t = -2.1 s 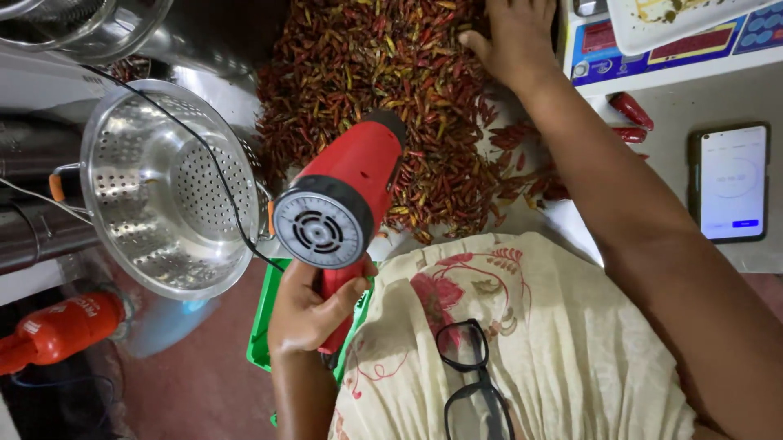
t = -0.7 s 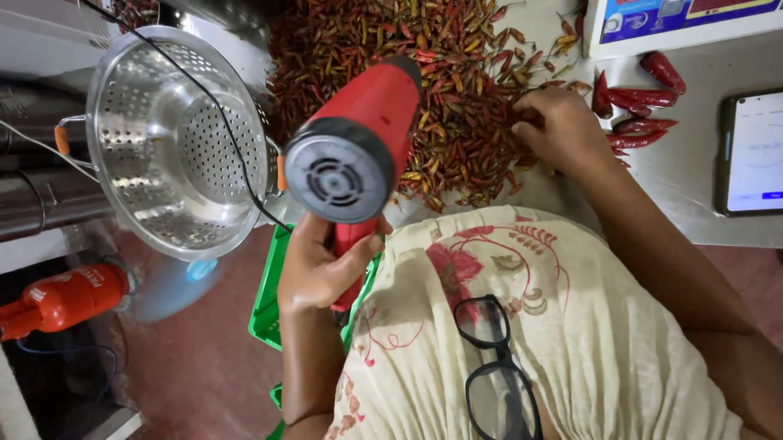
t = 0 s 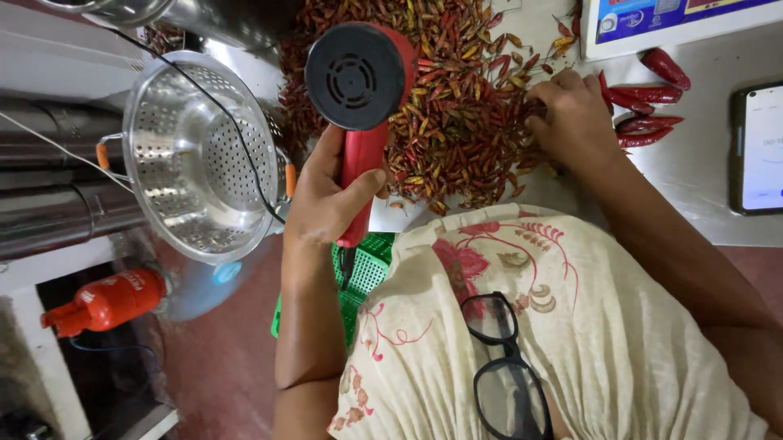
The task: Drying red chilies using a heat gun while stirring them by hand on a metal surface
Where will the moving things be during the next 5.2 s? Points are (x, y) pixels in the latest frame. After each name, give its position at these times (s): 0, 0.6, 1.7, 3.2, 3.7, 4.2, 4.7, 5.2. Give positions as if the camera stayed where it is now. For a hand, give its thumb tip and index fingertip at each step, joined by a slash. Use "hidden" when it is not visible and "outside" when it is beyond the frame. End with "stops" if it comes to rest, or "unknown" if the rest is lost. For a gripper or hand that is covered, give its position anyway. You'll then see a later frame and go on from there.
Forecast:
red and black heat gun: (361, 104) (370, 99) (357, 138) (332, 187) (328, 159) (323, 172) (313, 148) (288, 176)
pile of small red chilies: (428, 104) (428, 104) (428, 104) (390, 91) (400, 98) (381, 75) (387, 82) (386, 91)
left hand: (383, 172)/(374, 122) (391, 170)/(385, 122) (373, 214)/(368, 167) (359, 254)/(355, 221) (355, 233)/(346, 208) (353, 240)/(344, 207) (347, 222)/(337, 194) (328, 242)/(318, 209)
right hand: (529, 121)/(531, 96) (532, 122)/(535, 99) (505, 139)/(505, 117) (442, 90)/(431, 54) (515, 179)/(499, 90) (406, 122)/(406, 90) (450, 72)/(443, 70) (440, 86)/(434, 76)

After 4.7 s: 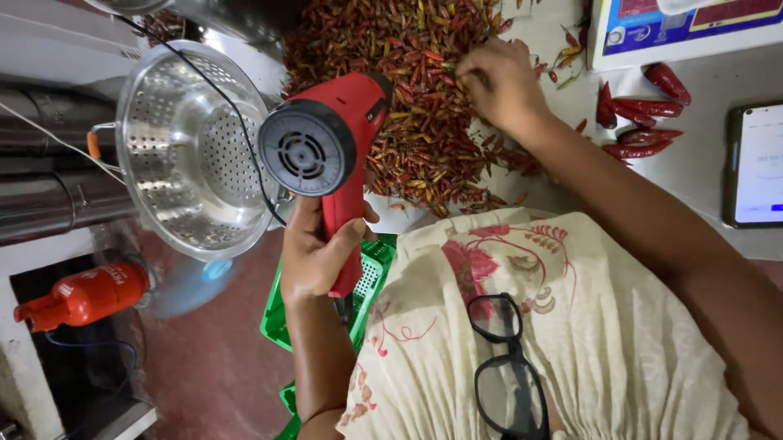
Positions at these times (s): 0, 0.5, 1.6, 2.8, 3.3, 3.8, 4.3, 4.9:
red and black heat gun: (328, 147) (302, 174) (401, 128) (397, 132) (380, 138) (337, 153) (395, 148) (396, 148)
pile of small red chilies: (401, 83) (397, 92) (427, 63) (425, 57) (413, 63) (402, 77) (409, 75) (418, 70)
left hand: (359, 223)/(349, 194) (341, 243)/(330, 209) (414, 212)/(410, 165) (411, 214)/(406, 176) (395, 219)/(389, 180) (367, 226)/(356, 200) (405, 220)/(400, 184) (406, 217)/(400, 183)
right hand: (461, 76)/(454, 74) (449, 89)/(444, 79) (554, 96)/(558, 105) (543, 153)/(556, 149) (498, 104)/(507, 114) (434, 89)/(434, 89) (517, 66)/(516, 66) (523, 73)/(519, 76)

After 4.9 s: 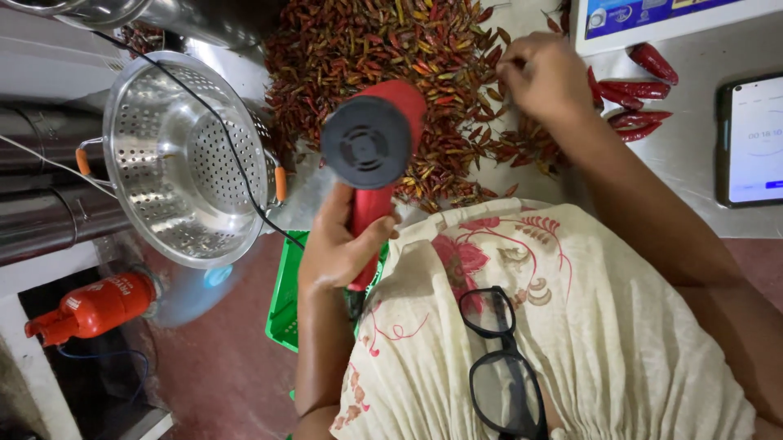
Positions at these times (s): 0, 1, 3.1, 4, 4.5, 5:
red and black heat gun: (373, 152) (327, 169) (300, 179) (306, 174) (298, 187) (295, 188)
left hand: (388, 220)/(380, 186) (357, 237)/(347, 209) (335, 247)/(329, 210) (339, 238)/(334, 207) (333, 251)/(333, 216) (330, 248)/(324, 215)
right hand: (503, 65)/(498, 69) (437, 88)/(426, 74) unknown

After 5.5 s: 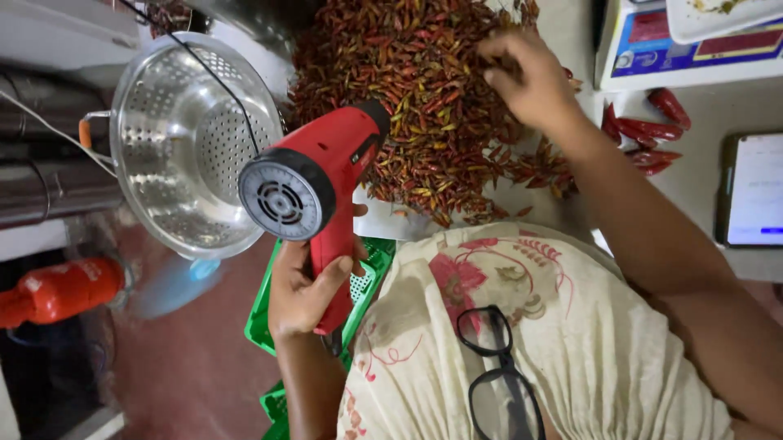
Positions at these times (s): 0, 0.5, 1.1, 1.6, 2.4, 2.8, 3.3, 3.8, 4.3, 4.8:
red and black heat gun: (314, 183) (323, 101) (284, 157) (269, 157) (271, 144) (211, 138) (274, 158) (303, 142) (319, 146) (327, 142)
pile of small red chilies: (410, 92) (442, 100) (411, 115) (411, 115) (411, 115) (389, 116) (405, 121) (404, 123) (412, 123) (404, 122)
left hand: (348, 254)/(348, 216) (355, 183)/(340, 116) (302, 225)/(299, 177) (281, 219)/(288, 183) (284, 207)/(291, 170) (249, 208)/(247, 167) (290, 224)/(300, 186) (315, 209)/(319, 171) (323, 211)/(332, 175) (326, 211)/(339, 173)
right hand: (488, 72)/(484, 50) (489, 161)/(488, 150) (456, 159)/(450, 155) (447, 157)/(438, 152) (445, 155)/(438, 151) (395, 109)/(387, 95) (466, 90)/(460, 88) (433, 105)/(433, 104) (475, 107)/(482, 108) (543, 95)/(545, 105)

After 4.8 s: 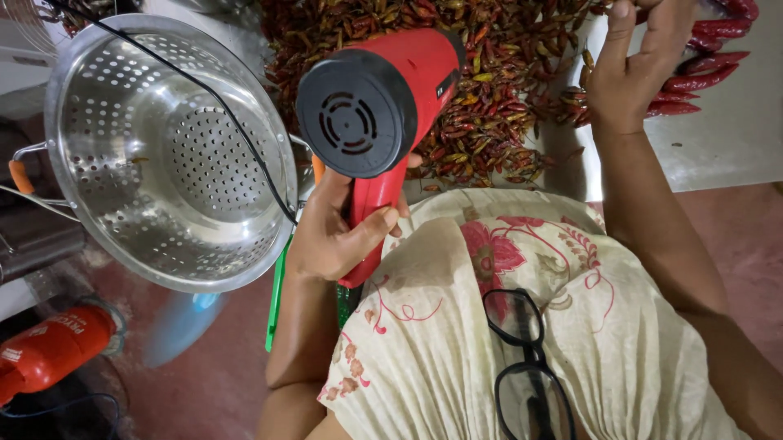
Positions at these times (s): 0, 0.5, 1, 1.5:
red and black heat gun: (376, 120) (405, 120) (356, 136) (345, 147)
pile of small red chilies: (471, 71) (501, 65) (456, 71) (465, 67)
left hand: (396, 211)/(395, 158) (413, 217)/(419, 167) (380, 225)/(377, 174) (366, 246)/(381, 199)
right hand: (633, 1)/(625, 17) (675, 2)/outside (582, 42)/(594, 23) (554, 48)/(568, 18)

